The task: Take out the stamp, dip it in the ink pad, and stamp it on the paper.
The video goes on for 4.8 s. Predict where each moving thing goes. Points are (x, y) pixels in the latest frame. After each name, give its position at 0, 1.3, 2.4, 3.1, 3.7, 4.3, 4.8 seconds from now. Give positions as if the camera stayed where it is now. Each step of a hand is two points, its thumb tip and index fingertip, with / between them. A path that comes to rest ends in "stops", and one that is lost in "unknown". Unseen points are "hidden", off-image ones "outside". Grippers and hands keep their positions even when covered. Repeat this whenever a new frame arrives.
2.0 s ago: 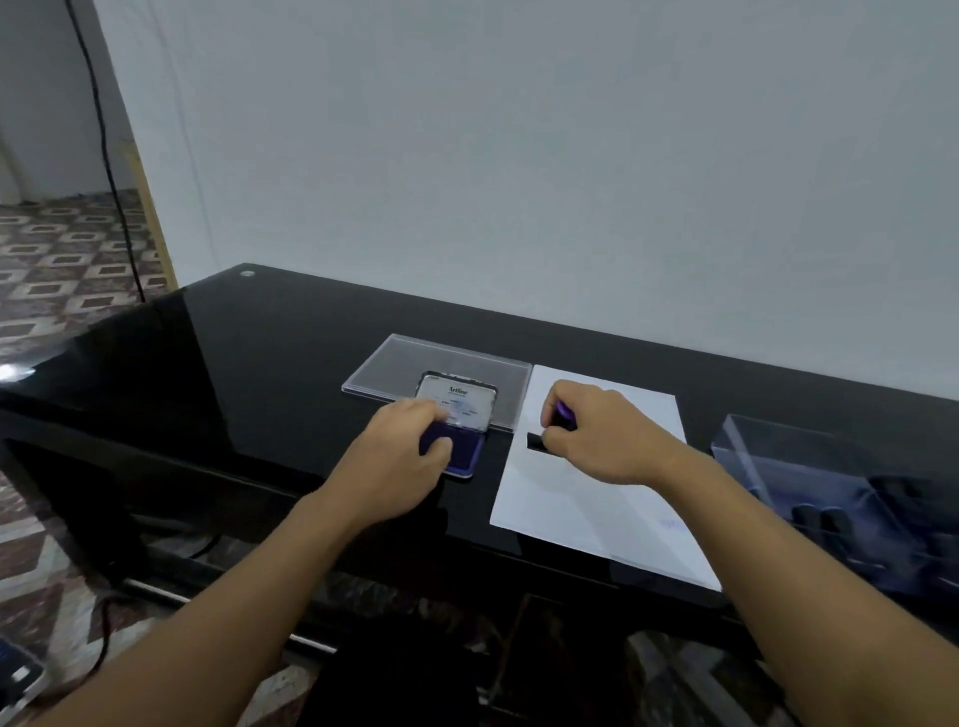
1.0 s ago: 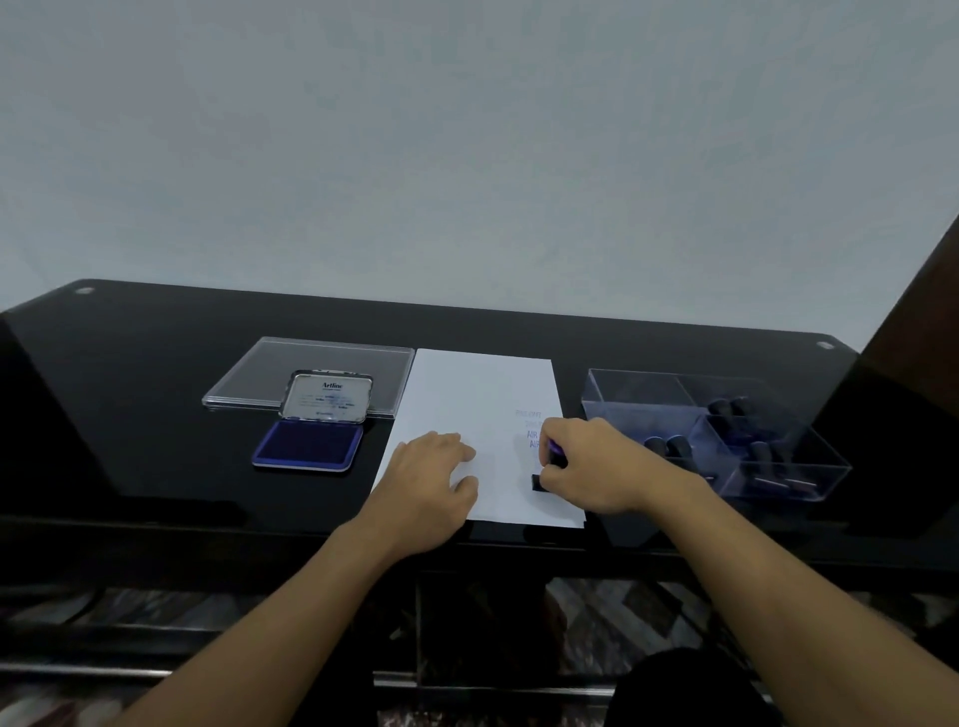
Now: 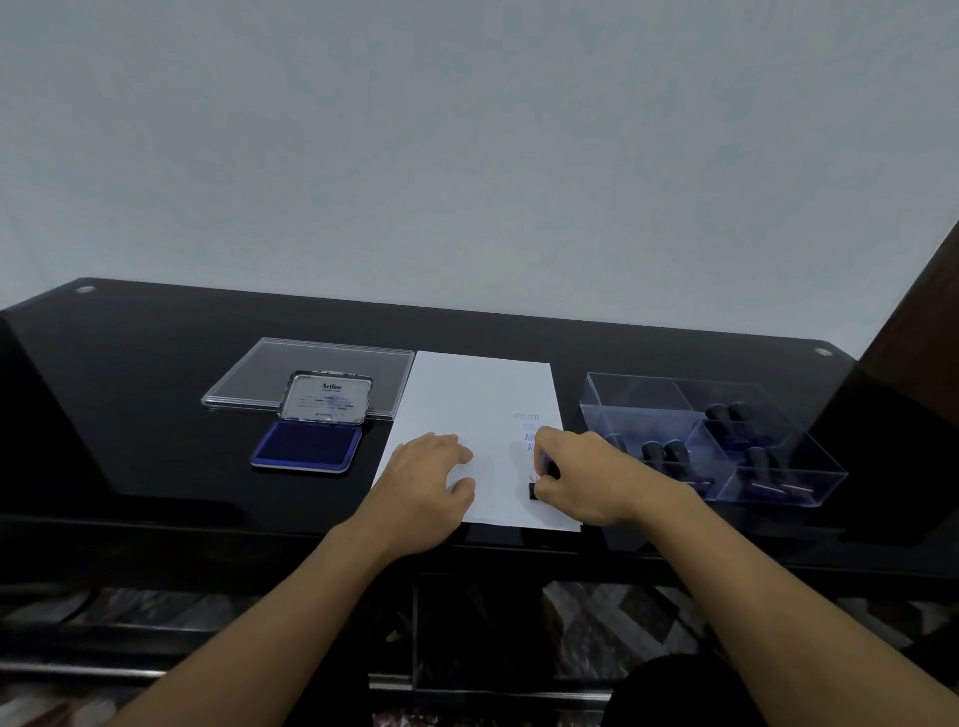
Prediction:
black rubber stamp with purple top: (545, 477) (628, 385) hidden hidden hidden hidden hidden
black rubber stamp with purple top: (718, 423) (718, 423) (718, 423) (725, 411) (733, 374) (528, 357) (337, 399)
left hand: (466, 471)/(471, 443) (564, 384)/(563, 370) (641, 374)/(638, 356) (668, 395)/(663, 378) (642, 378)/(641, 360) (393, 385)/(399, 365) (230, 447)/(230, 426)
right hand: (533, 481)/(539, 475) (621, 374)/(627, 364) (711, 375)/(699, 375) (711, 406)/(712, 396) (720, 358)/(732, 358) (527, 352)/(525, 355) (332, 403)/(336, 400)

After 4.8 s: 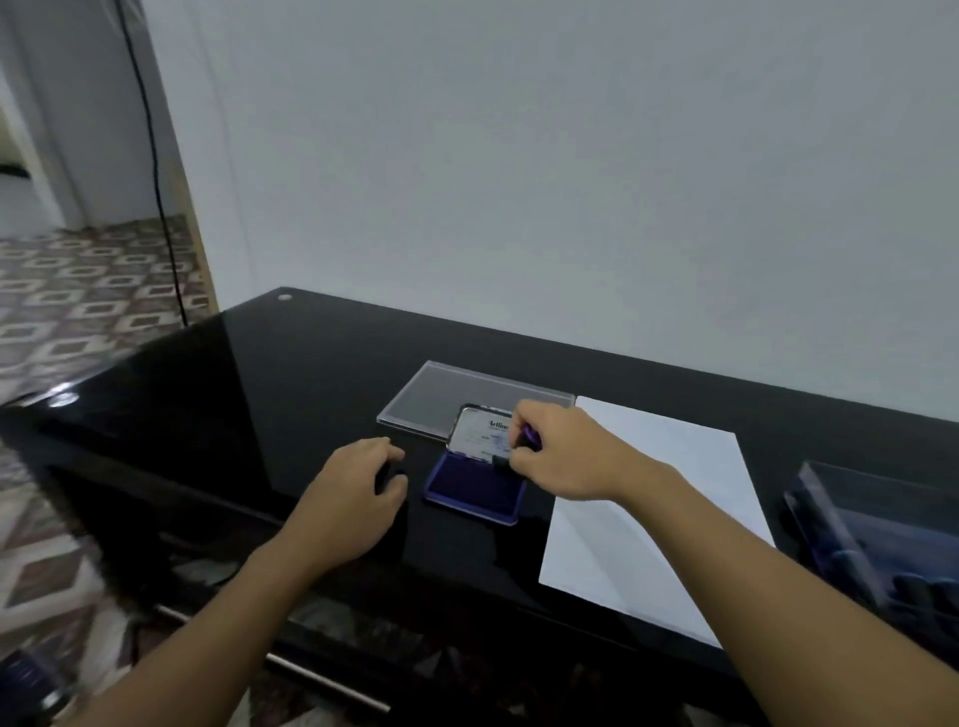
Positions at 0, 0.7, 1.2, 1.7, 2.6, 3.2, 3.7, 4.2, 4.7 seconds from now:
black rubber stamp with purple top: (520, 448) (483, 465) (485, 466) (599, 442) (702, 476) (683, 485) (684, 484) (718, 441) (602, 435)
left hand: (404, 475)/(404, 453) (402, 484)/(402, 458) (401, 483)/(401, 457) (481, 443)/(489, 422) (616, 504)/(620, 480) (613, 505)/(618, 483) (612, 503)/(617, 482) (601, 459)/(606, 436) (474, 450)/(482, 431)
right hand: (513, 451)/(517, 448) (475, 473)/(476, 469) (475, 473)/(476, 467) (590, 440)/(593, 441) (688, 472)/(695, 474) (674, 481)/(684, 480) (674, 481)/(682, 479) (705, 436)/(707, 439) (592, 432)/(594, 432)

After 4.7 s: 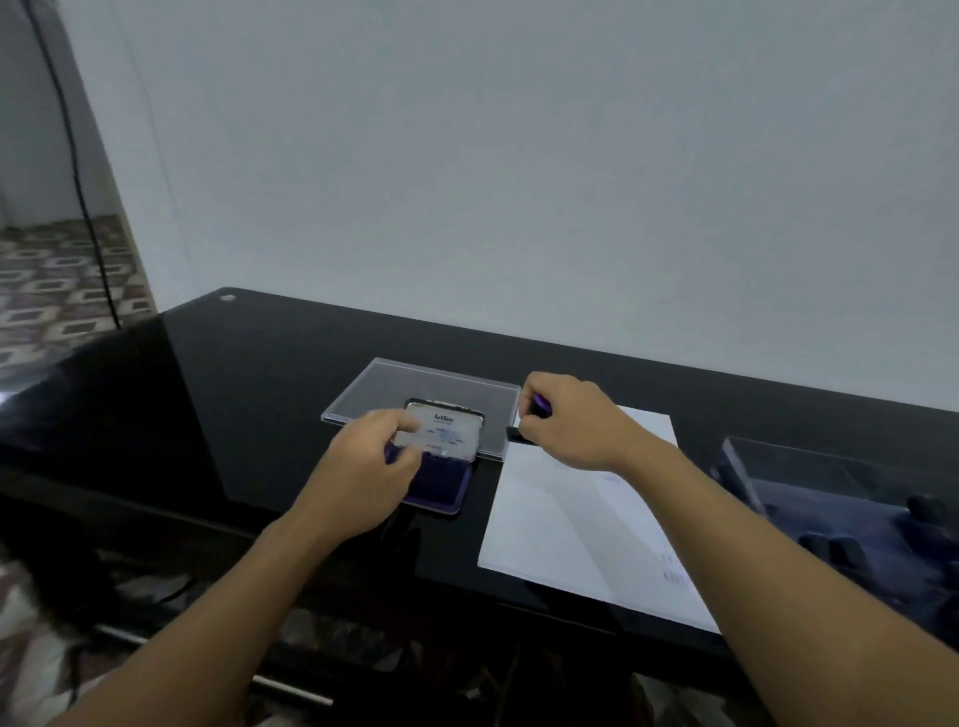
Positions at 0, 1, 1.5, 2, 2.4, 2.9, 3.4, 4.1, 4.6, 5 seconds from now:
black rubber stamp with purple top: (532, 420) (418, 448) (418, 449) (447, 441) (574, 441) (647, 458) (618, 470) (615, 474) (632, 454) (658, 440)
left hand: (411, 442)/(420, 423) (335, 477)/(338, 454) (334, 477)/(337, 454) (342, 457)/(348, 440) (466, 434)/(475, 414) (558, 474)/(561, 449) (552, 492)/(556, 472) (550, 491)/(555, 469) (554, 468)/(559, 445) (553, 450)/(556, 426)
right hand: (525, 418)/(527, 418) (406, 450)/(410, 451) (406, 456)/(410, 453) (436, 447)/(437, 444) (566, 440)/(571, 441) (640, 458)/(644, 459) (605, 472)/(615, 470) (603, 472)/(613, 469) (624, 454)/(631, 455) (653, 439)/(645, 432)

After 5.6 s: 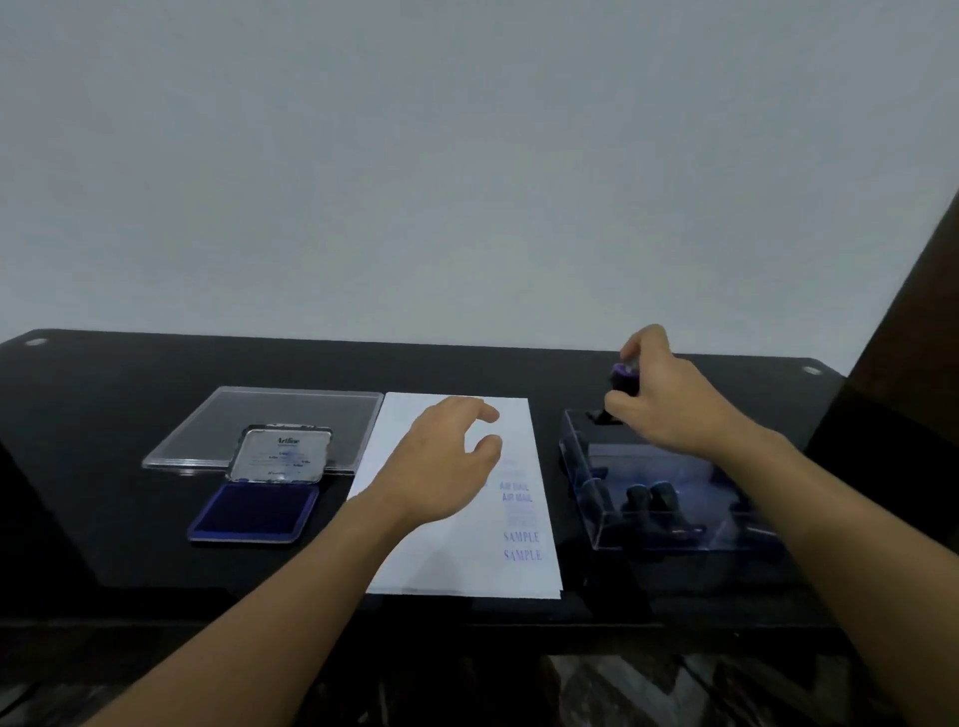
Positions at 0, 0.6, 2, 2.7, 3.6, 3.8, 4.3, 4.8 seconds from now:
black rubber stamp with purple top: (619, 393) (625, 442) hidden hidden (613, 453) stops
black rubber stamp with purple top: hidden hidden (746, 461) (740, 446) (573, 388) (462, 406) (297, 460) (253, 484)
left hand: (495, 428)/(498, 407) (588, 446)/(593, 434) (667, 431)/(656, 408) (666, 438)/(656, 416) (432, 421)/(434, 395) (328, 448)/(336, 427) (188, 515)/(191, 490) (176, 526)/(182, 495)
right hand: (609, 390)/(623, 363) (615, 431)/(616, 418) (727, 434)/(731, 438) (727, 442)/(726, 429) (578, 396)/(571, 382) (466, 404)/(462, 401) (300, 469)/(303, 460) (255, 493)/(259, 488)

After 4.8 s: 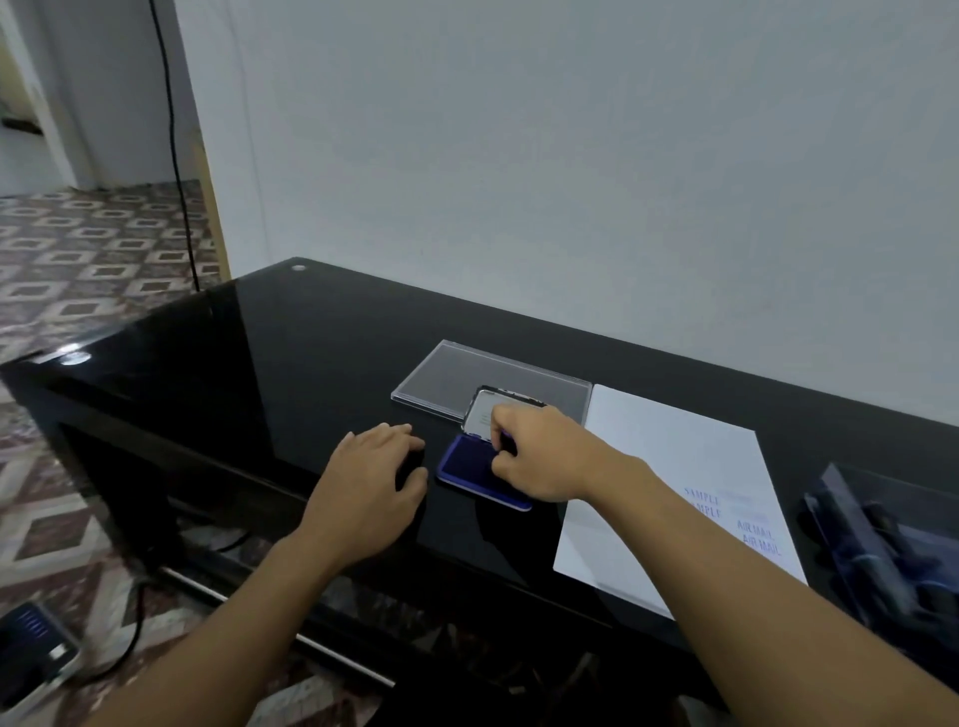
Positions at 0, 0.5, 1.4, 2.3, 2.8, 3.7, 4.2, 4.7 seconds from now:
black rubber stamp with purple top: (506, 448) (506, 447) (644, 447) (722, 500) (713, 504) (754, 468) (700, 447) (509, 447)
left hand: (422, 463)/(424, 435) (422, 462)/(424, 435) (538, 429)/(544, 409) (639, 506)/(643, 478) (637, 508)/(641, 483) (637, 463)/(641, 438) (563, 437)/(569, 418) (414, 454)/(416, 433)
right hand: (494, 455)/(498, 450) (491, 453)/(493, 447) (637, 451)/(639, 448) (710, 500)/(719, 501) (698, 502)/(711, 503) (747, 473)/(742, 467) (691, 446)/(691, 446) (500, 451)/(502, 450)

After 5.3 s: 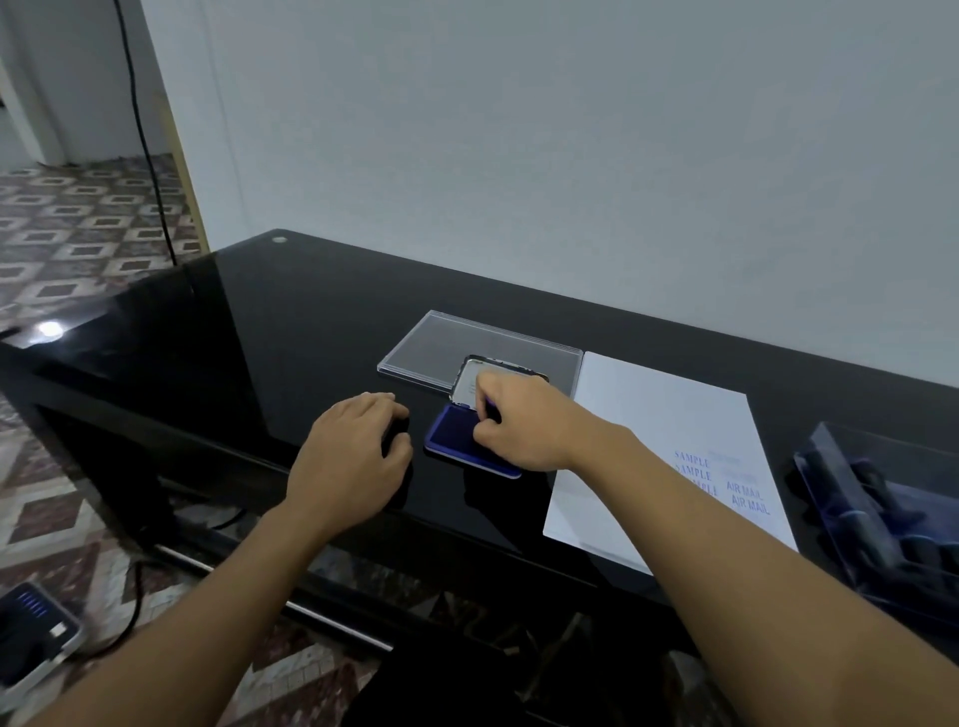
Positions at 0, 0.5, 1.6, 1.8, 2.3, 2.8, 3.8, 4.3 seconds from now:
black rubber stamp with purple top: (491, 417) (495, 421) (767, 463) (739, 473) (707, 478) (707, 479) (775, 433) outside
left hand: (402, 430)/(404, 407) (403, 425)/(405, 404) (652, 466)/(655, 438) (644, 478)/(647, 453) (643, 486)/(644, 460) (646, 489)/(645, 460) (666, 445)/(670, 419) (815, 443)/(811, 419)
right hand: (476, 424)/(482, 420) (484, 426)/(484, 421) (754, 460)/(760, 464) (727, 473)/(735, 473) (692, 478)/(705, 477) (693, 484)/(706, 478) (770, 423)/(755, 376) (943, 436)/outside

